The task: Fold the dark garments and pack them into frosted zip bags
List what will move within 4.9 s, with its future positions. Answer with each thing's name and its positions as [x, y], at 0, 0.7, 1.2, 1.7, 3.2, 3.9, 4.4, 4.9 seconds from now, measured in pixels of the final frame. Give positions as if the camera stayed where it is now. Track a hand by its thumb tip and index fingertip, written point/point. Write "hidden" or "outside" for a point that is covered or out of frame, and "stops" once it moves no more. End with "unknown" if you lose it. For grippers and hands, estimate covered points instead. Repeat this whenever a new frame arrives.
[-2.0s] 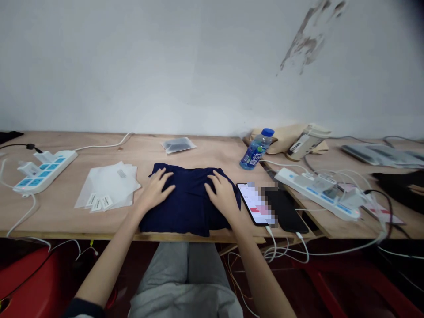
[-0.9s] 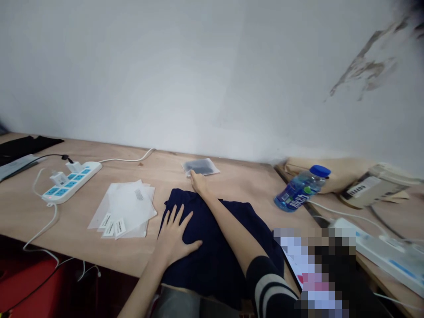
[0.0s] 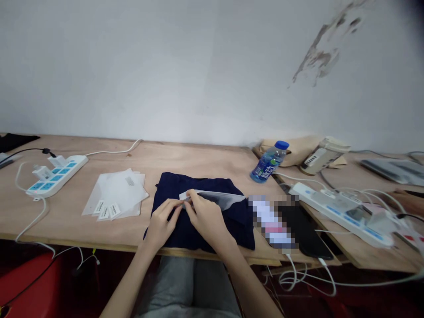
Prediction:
frosted zip bag: [213, 198] [213, 206] [200, 195] [200, 205] [202, 202] [123, 194] [119, 202] [119, 202]
navy garment: [215, 201] [213, 207] [200, 193] [199, 205] [198, 195] [215, 194] [215, 193] [195, 199]
left hand: [178, 205]/[182, 202] [174, 204]/[177, 205] [170, 182]/[173, 183] [164, 197]/[166, 198] [177, 201]/[179, 201] [111, 184]/[105, 180] [195, 222]/[188, 205] [168, 208]/[164, 200]
right hand: [188, 200]/[187, 197] [189, 203]/[186, 204] [225, 185]/[221, 185] [232, 195]/[228, 195] [211, 195]/[204, 192] [208, 200]/[210, 196] [231, 192]/[231, 193] [225, 202]/[219, 197]

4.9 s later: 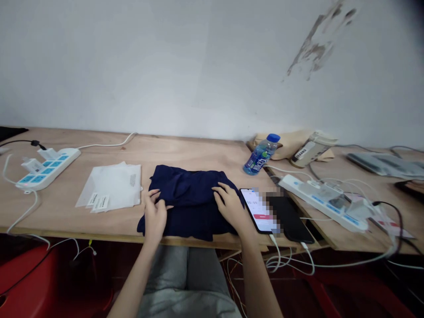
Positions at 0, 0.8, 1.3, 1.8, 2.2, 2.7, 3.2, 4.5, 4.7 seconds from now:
navy garment: [189, 190] [184, 190] [191, 187] [189, 199] [192, 202] [192, 193] [191, 177] stops
left hand: [163, 198]/[159, 191] [152, 189]/[152, 181] [143, 174]/[140, 173] [157, 148]/[155, 149] [177, 189]/[176, 176] [183, 193]/[178, 176] [183, 177]/[179, 164] [176, 172]/[177, 168] [176, 172]/[177, 168]
right hand: [218, 192]/[213, 188] [213, 176]/[211, 176] [241, 170]/[242, 167] [238, 166]/[241, 167] [213, 185]/[214, 178] [202, 191]/[208, 178] [200, 175]/[206, 165] [210, 172]/[207, 173] [210, 172]/[208, 173]

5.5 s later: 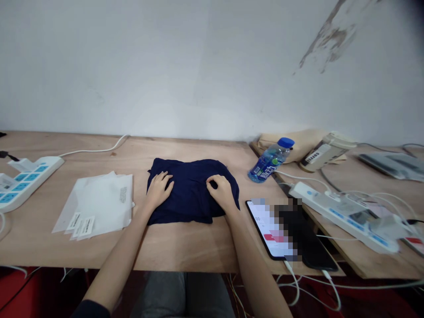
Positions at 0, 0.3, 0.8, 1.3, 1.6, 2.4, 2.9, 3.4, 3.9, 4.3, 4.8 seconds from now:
navy garment: [190, 189] [190, 189] [190, 189] [190, 189] [190, 189] [189, 189] [188, 188] [191, 194] [189, 207] [192, 203] [189, 206]
right hand: [210, 182]/[207, 183] [210, 183]/[207, 183] [210, 183]/[208, 183] [210, 182]/[208, 183] [210, 181]/[208, 180] [217, 170]/[216, 161] [222, 162]/[218, 161] [241, 207]/[240, 207] [202, 198]/[199, 186] [219, 194]/[221, 183] [223, 187]/[222, 186]

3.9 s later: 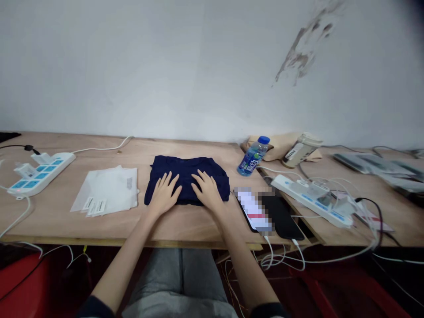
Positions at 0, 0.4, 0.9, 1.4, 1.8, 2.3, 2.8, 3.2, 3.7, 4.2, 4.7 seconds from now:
frosted zip bag: [114, 190] [114, 190] [114, 190] [114, 190] [114, 190] [114, 190] [114, 190] [113, 186] [115, 185] [152, 163] [192, 181]
navy garment: [187, 191] [189, 190] [186, 190] [179, 190] [179, 190] [179, 192] [182, 192] [183, 191] [183, 191] [188, 201] [193, 209]
left hand: [179, 188]/[177, 176] [173, 196]/[166, 177] [150, 181]/[153, 178] [153, 182]/[155, 179] [153, 182]/[155, 178] [153, 181]/[156, 178] [166, 193]/[173, 184] [139, 187]/[133, 182] [124, 192]/[124, 193] [143, 172]/[146, 171] [178, 192]/[188, 187]
right hand: [197, 184]/[195, 176] [212, 183]/[214, 175] [215, 175]/[214, 175] [193, 174]/[191, 173] [199, 185]/[202, 187] [168, 186]/[168, 185] [179, 191]/[175, 189] [182, 181]/[190, 182] [177, 181]/[183, 177] [189, 191]/[187, 184] [200, 203]/[193, 192]

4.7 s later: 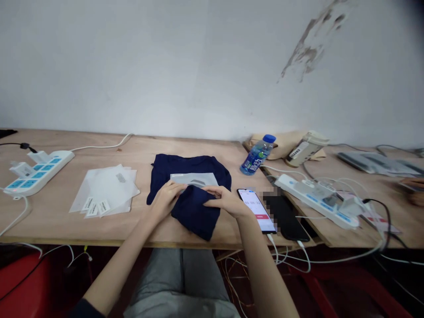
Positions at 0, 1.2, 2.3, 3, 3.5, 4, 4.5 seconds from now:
frosted zip bag: [194, 181] [183, 178] [183, 181] stops
navy garment: [196, 211] [191, 205] [186, 202] [188, 201] [190, 201] [190, 199] [190, 198]
left hand: [180, 193]/[191, 187] [178, 196]/[182, 193] [177, 208]/[181, 191] [173, 194]/[177, 195] [176, 206]/[183, 187] [181, 206]/[187, 187] [176, 199]/[183, 192]
right hand: [203, 204]/[196, 193] [198, 191]/[197, 187] [200, 208]/[195, 194] [203, 196]/[198, 191] [206, 210]/[200, 195] [208, 196]/[204, 192] [206, 209]/[201, 194]

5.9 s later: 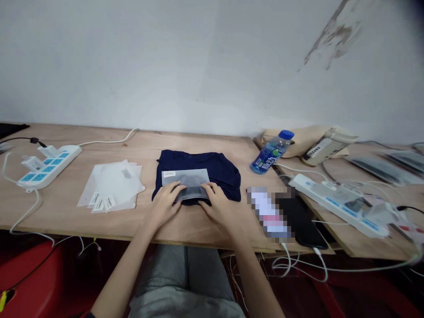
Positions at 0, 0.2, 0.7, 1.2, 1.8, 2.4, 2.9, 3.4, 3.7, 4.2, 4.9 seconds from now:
frosted zip bag: [185, 183] [185, 183] [185, 181] [184, 182] [184, 185] [187, 186] [187, 186] [184, 187] [182, 186] [178, 164] [174, 140]
navy garment: [191, 193] [191, 192] [189, 190] [188, 189] [185, 189] [189, 189] [189, 189] [186, 190] [185, 187] [180, 165] [175, 141]
left hand: [178, 200]/[186, 187] [177, 194]/[185, 187] [182, 194]/[187, 182] [175, 190]/[182, 191] [157, 193]/[156, 196] [167, 199]/[167, 204] [163, 199]/[163, 204] [161, 204]/[160, 214] [171, 211]/[171, 221] [160, 206]/[162, 212] [161, 201]/[162, 212]
right hand: [204, 200]/[200, 186] [203, 196]/[200, 187] [204, 189]/[199, 182] [204, 192]/[200, 188] [210, 202]/[208, 201] [171, 200]/[171, 208] [181, 196]/[183, 203] [204, 195]/[203, 201] [190, 193]/[194, 194] unknown

